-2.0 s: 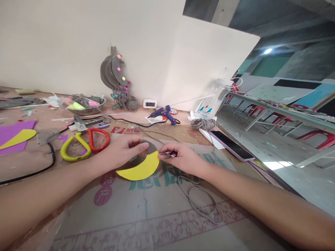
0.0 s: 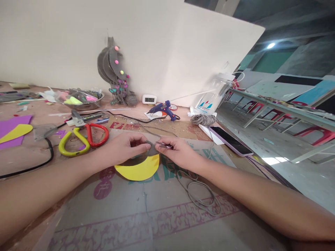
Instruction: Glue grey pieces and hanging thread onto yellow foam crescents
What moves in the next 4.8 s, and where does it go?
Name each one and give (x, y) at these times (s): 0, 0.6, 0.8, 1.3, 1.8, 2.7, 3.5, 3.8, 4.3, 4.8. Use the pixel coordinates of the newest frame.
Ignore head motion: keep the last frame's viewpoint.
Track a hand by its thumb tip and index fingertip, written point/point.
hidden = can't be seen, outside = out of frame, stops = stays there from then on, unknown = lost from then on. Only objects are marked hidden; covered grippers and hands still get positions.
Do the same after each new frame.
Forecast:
yellow foam crescent with grey piece: (143, 168) (144, 167) (144, 168) (144, 167) (144, 167) (144, 166) (150, 155) (151, 155) (151, 152) (151, 160)
small thin metal tool: (165, 145) (164, 146) (164, 146) (164, 146) (164, 146) (165, 145) (167, 144) (168, 143) (179, 126) (137, 116)
left hand: (151, 146)/(145, 152) (151, 147)/(145, 153) (153, 149)/(146, 154) (152, 148)/(144, 153) (151, 146)/(145, 152) (150, 143)/(145, 152) (149, 134)/(146, 138) (147, 132)/(144, 139) (147, 131)/(142, 141) (148, 137)/(147, 144)
right hand: (155, 147)/(157, 153) (155, 149)/(156, 152) (155, 150)/(156, 152) (156, 149)/(155, 151) (156, 149)/(156, 150) (156, 147)/(156, 149) (158, 144)/(158, 150) (158, 142)/(159, 149) (171, 127)/(168, 126) (145, 121)/(141, 112)

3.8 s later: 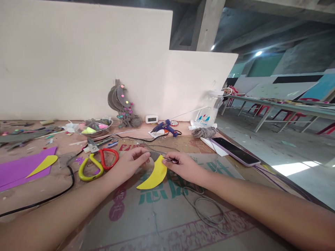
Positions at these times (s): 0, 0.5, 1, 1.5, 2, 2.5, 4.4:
yellow foam crescent with grey piece: (157, 174) (156, 171) (156, 179) (154, 164) (153, 165) (158, 153) (151, 139)
small thin metal tool: (171, 160) (178, 144) (141, 139) hidden hidden hidden hidden
left hand: (151, 153)/(149, 159) (150, 152)/(148, 161) (152, 157)/(152, 163) (145, 147)/(146, 153) (145, 147)/(145, 151) (145, 147)/(146, 160) (139, 143)/(138, 153)
right hand: (161, 161)/(163, 167) (171, 146)/(169, 145) (149, 142)/(144, 134) (160, 150)/(160, 151) (155, 156)/(159, 160) (165, 156)/(165, 159) unknown

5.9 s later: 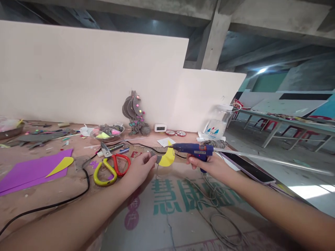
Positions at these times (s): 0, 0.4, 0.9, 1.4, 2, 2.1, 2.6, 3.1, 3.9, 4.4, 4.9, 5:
blue hot glue gun: (195, 151) (191, 171) (188, 172) (187, 172) (187, 173) (187, 173) (187, 173) (187, 173) (188, 172) (189, 171) stops
right hand: (189, 159)/(188, 159) (183, 176)/(182, 174) (180, 177)/(183, 174) (179, 178)/(187, 177) (179, 179)/(183, 177) (179, 179)/(181, 175) (179, 179)/(184, 176) (179, 178)/(187, 179) (180, 176)/(187, 175) (180, 176)/(188, 176) (181, 173)/(184, 173) (181, 173)/(184, 172)

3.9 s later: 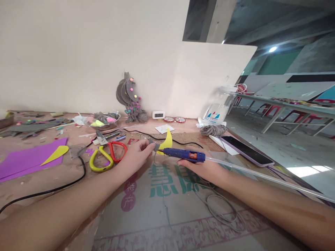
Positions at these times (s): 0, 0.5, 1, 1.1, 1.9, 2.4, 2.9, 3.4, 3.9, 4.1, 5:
yellow foam crescent with grey piece: (166, 143) (166, 143) (166, 143) (166, 143) (165, 146) (166, 150) (169, 147) (169, 147) (168, 144) (168, 144) (165, 138)
blue hot glue gun: (185, 155) (186, 155) (186, 153) (187, 153) (187, 152) (187, 150) (199, 131) (178, 119) (175, 121) stops
right hand: (177, 160)/(185, 159) (177, 159)/(186, 159) (179, 157)/(182, 157) (179, 157)/(182, 156) (180, 156)/(181, 154) (181, 154)/(183, 152) (194, 133)/(189, 142) (176, 122)/(176, 121) (174, 126)/(177, 125) (177, 127)/(180, 124) (158, 169)/(154, 163)

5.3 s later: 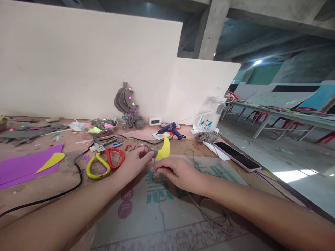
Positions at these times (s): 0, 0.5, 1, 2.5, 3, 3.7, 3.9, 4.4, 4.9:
yellow foam crescent with grey piece: (164, 151) (162, 159) (166, 159) (167, 162) (166, 159) (164, 158) (162, 157) (161, 155) (161, 155)
left hand: (154, 152)/(148, 160) (154, 154)/(154, 146) (155, 157)/(159, 154) (161, 167)/(160, 158) (160, 163)/(158, 159) (154, 158)/(158, 151) (153, 157)/(156, 145) (153, 157)/(157, 155) (155, 164)/(158, 156)
right hand: (159, 170)/(155, 173) (161, 173)/(158, 175) (171, 151)/(168, 156) (171, 149)/(173, 154) (171, 149)/(171, 153) (173, 148)/(170, 147) (168, 156)/(166, 151) (165, 163)/(160, 155) (162, 166)/(163, 159)

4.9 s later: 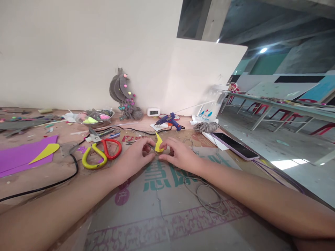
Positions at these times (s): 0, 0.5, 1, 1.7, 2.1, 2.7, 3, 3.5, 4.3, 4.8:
yellow foam crescent with grey piece: (159, 144) (158, 144) (160, 147) (162, 150) (160, 142) (162, 152) (163, 152) (163, 155) (161, 155) (160, 155)
left hand: (153, 154)/(155, 146) (154, 152)/(155, 145) (156, 154)/(157, 150) (157, 156)/(158, 154) (155, 150)/(160, 149) (158, 159)/(155, 154) (157, 159)/(154, 155) (159, 159)/(154, 155) (155, 149)/(158, 144) (152, 148)/(157, 144)
right hand: (160, 155)/(161, 149) (161, 156)/(159, 151) (162, 151)/(160, 152) (163, 150)/(161, 152) (163, 149)/(162, 151) (161, 153)/(160, 155) (164, 148)/(162, 150) stops

